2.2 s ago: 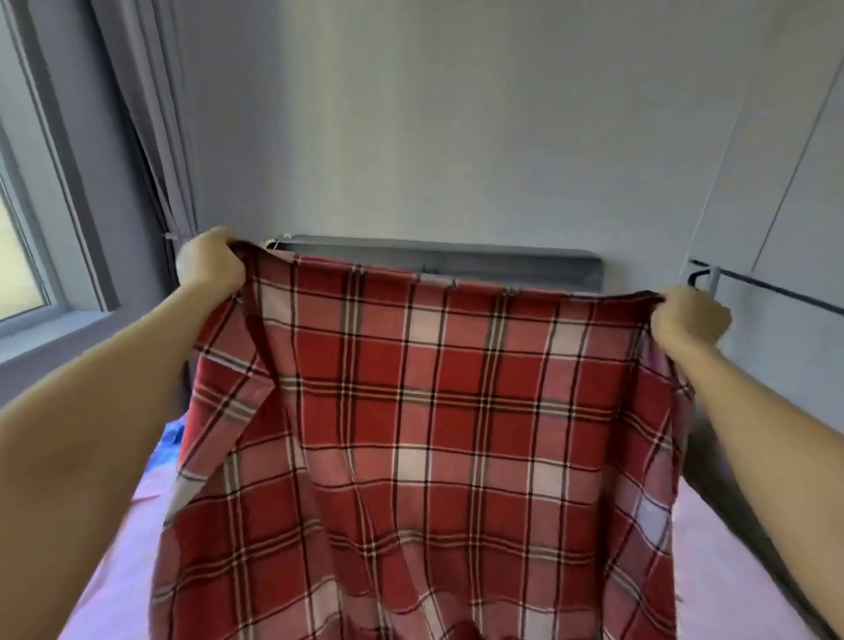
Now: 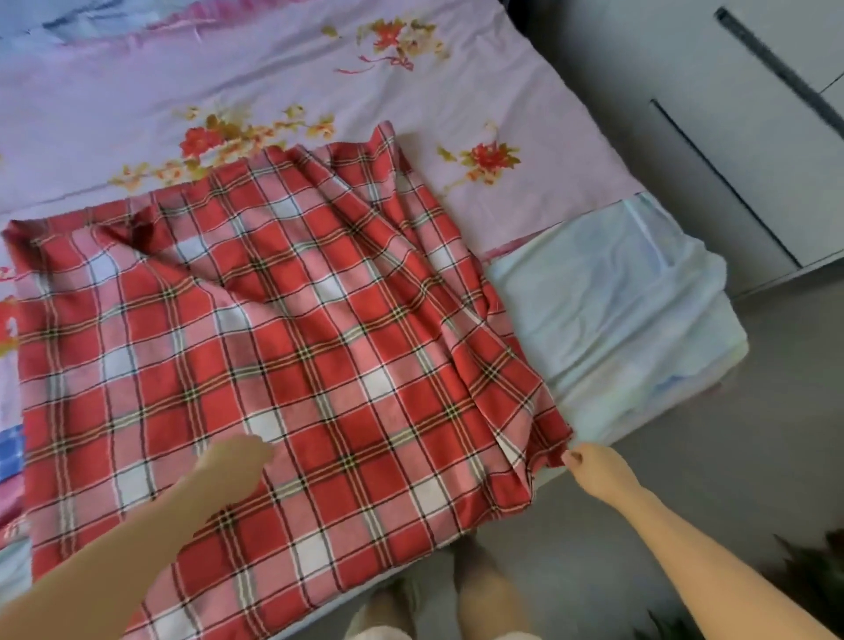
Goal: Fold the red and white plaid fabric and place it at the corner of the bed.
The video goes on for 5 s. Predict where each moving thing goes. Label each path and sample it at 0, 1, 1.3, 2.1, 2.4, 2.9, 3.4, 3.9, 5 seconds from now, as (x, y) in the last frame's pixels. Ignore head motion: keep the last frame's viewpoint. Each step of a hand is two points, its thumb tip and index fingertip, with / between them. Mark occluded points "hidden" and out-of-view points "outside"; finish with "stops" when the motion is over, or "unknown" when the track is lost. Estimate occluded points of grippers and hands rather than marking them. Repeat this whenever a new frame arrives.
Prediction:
red and white plaid fabric: (270, 383) (471, 361) (497, 372) (487, 364) (476, 357) (455, 310) (385, 267) (376, 236) (353, 233)
left hand: (265, 461)/(275, 459) (533, 294)/(531, 296) (544, 311)/(533, 307) (524, 262)/(518, 260) (521, 281)/(513, 273) (471, 267)/(466, 262) (409, 199)/(385, 210) (372, 199)/(368, 200) (331, 171)/(330, 165)
right hand: (567, 456)/(577, 473) (616, 434)/(634, 440) (623, 417)/(620, 429) (627, 455)/(629, 456) (613, 451)/(612, 455) (510, 260)/(510, 255) (452, 225)/(456, 231) (465, 187)/(466, 191) (435, 190)/(434, 192)

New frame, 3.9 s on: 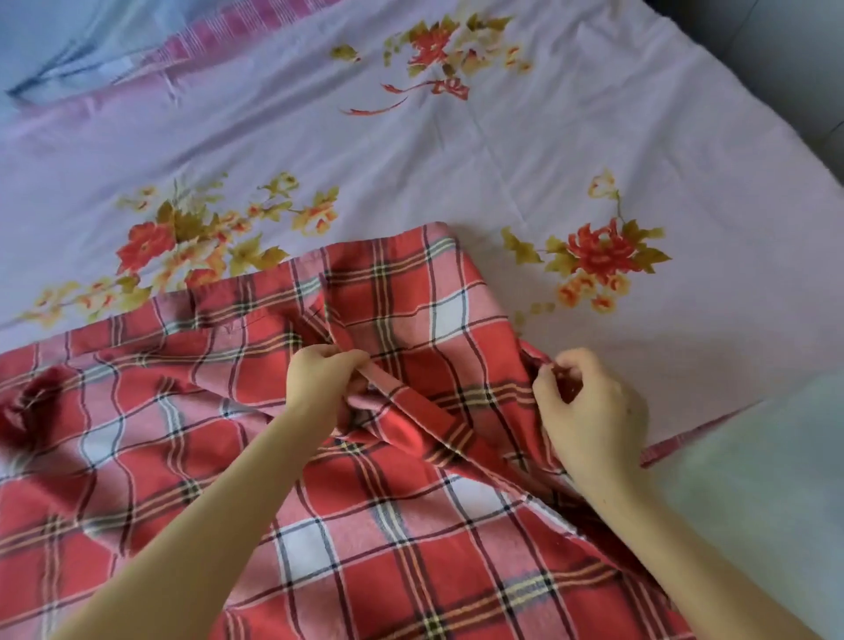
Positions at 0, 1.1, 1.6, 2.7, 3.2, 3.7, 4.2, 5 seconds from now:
red and white plaid fabric: (356, 475) (309, 470) (329, 454) (424, 303) (426, 298) (387, 370) (377, 522) outside
left hand: (367, 360)/(356, 369) (277, 335)/(268, 330) (298, 275)/(293, 278) outside outside outside (601, 92)/(605, 69) unknown
right hand: (549, 365)/(553, 370) (486, 351)/(483, 352) (483, 210)/(490, 214) outside outside (535, 165)/(560, 161) (636, 324)/(652, 282) outside

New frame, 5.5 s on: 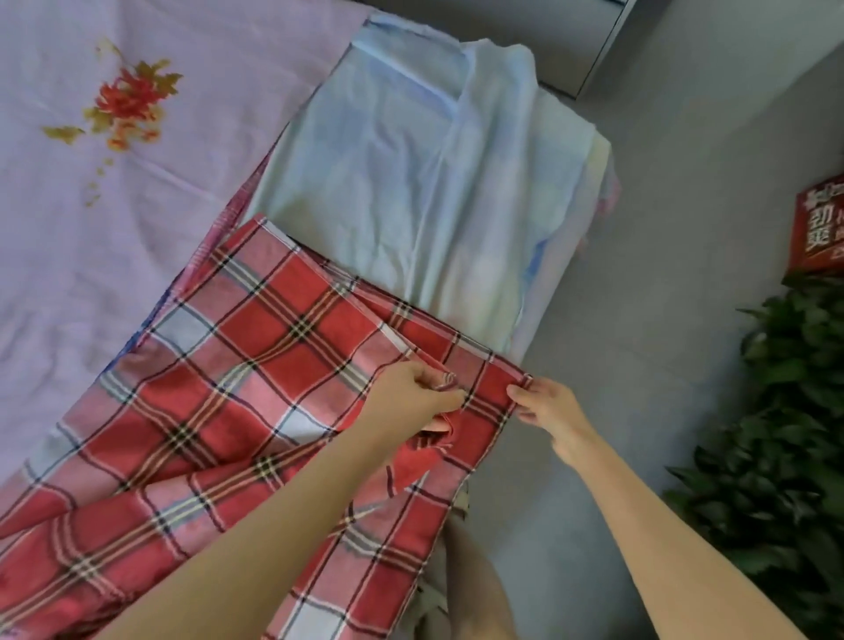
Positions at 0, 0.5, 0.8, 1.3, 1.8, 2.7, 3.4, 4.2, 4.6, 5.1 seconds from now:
red and white plaid fabric: (251, 422) outside outside hidden hidden hidden hidden hidden hidden hidden
left hand: (460, 398)/(444, 394) (18, 320)/outside outside unknown
right hand: (506, 391)/(509, 394) (367, 375)/(375, 381) outside unknown

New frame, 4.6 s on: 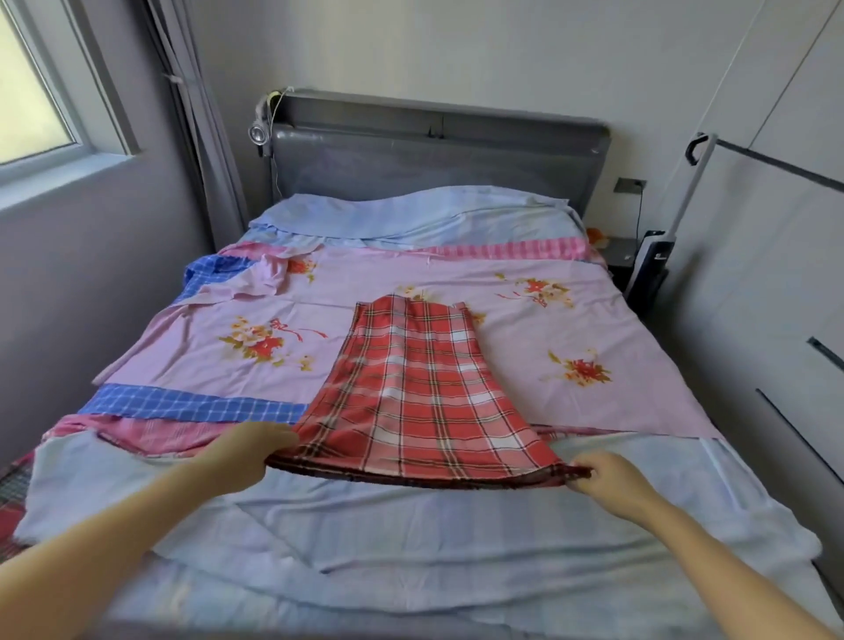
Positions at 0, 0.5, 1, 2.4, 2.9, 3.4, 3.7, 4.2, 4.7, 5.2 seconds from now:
red and white plaid fabric: (415, 402) (424, 544) (402, 471) (406, 422) (405, 420) (406, 412) (398, 402) (399, 408) (394, 404) (396, 425)
left hand: (252, 446)/(299, 442) outside/(235, 627) (309, 449)/(310, 440) (386, 397)/(388, 412) (357, 365)/(359, 367) (376, 360)/(378, 366) (398, 369)/(399, 371) (390, 412)/(391, 411) (376, 402)/(371, 410) (332, 449)/(335, 458)
right hand: (567, 487)/(575, 491) outside (515, 449)/(512, 442) (442, 400)/(434, 395) (472, 384)/(468, 386) (454, 361)/(458, 356) (387, 380)/(388, 370) (424, 358)/(415, 354) (402, 345)/(396, 341) (409, 352)/(399, 348)

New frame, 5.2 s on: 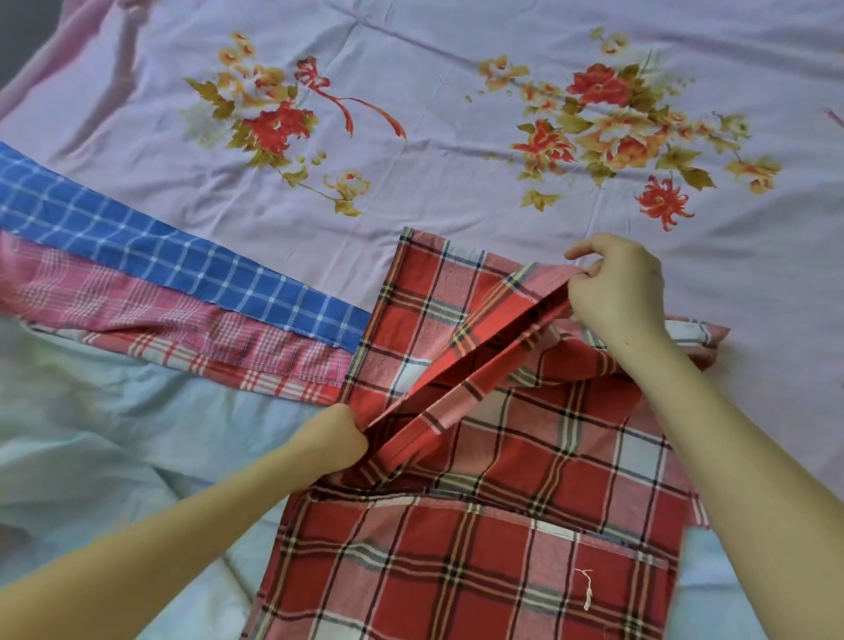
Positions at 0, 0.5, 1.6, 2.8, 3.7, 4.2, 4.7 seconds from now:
red and white plaid fabric: (494, 462) (468, 438) (510, 410) (514, 443) (485, 534) (471, 569) (476, 571)
left hand: (350, 435)/(354, 445) (350, 378)/(351, 381) (404, 219)/(402, 219) (385, 402)/(377, 395) (315, 508)/(325, 526) (325, 554)/(332, 562) (359, 573)/(334, 579)
right hand: (593, 280)/(567, 254) (429, 226)/(435, 198) (712, 332)/(718, 344) (566, 380)/(567, 361) (512, 559)/(522, 516) outside/(450, 615) outside/(462, 636)

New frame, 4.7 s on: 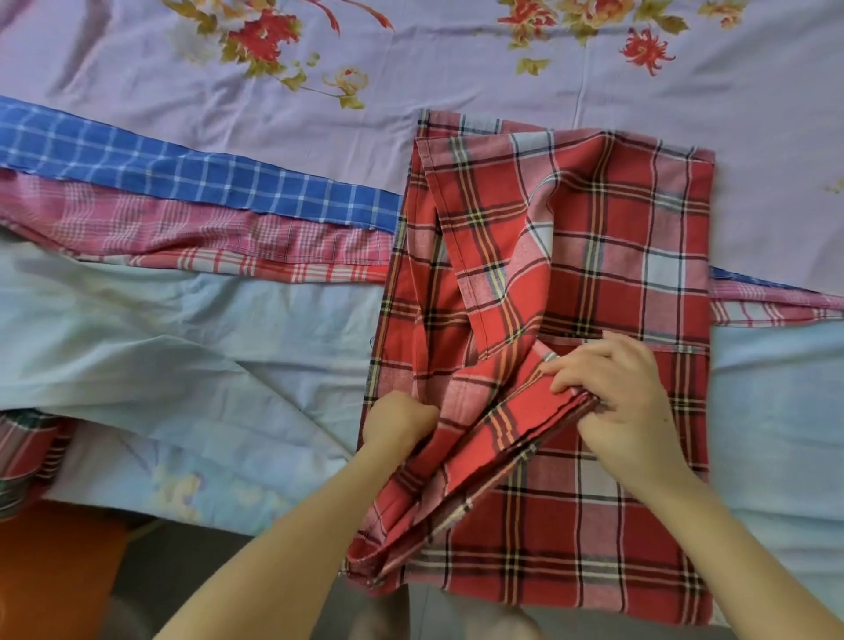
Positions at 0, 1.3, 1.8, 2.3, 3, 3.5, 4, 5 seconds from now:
red and white plaid fabric: (547, 363) (536, 362) (540, 360) (528, 362) (534, 367) (543, 375) (550, 366) (720, 544)
left hand: (439, 409)/(416, 426) (374, 464)/(372, 470) (395, 517)/(431, 489) (393, 478)/(381, 518) (343, 480)/(341, 486) (429, 525)/(415, 564) (389, 529)/(396, 540) outside
right hand: (583, 403)/(554, 386) (679, 618)/(624, 604) (597, 488)/(562, 477) (493, 491)/(487, 516) (509, 506)/(517, 539) (539, 493)/(524, 517) (564, 459)/(544, 419) outside

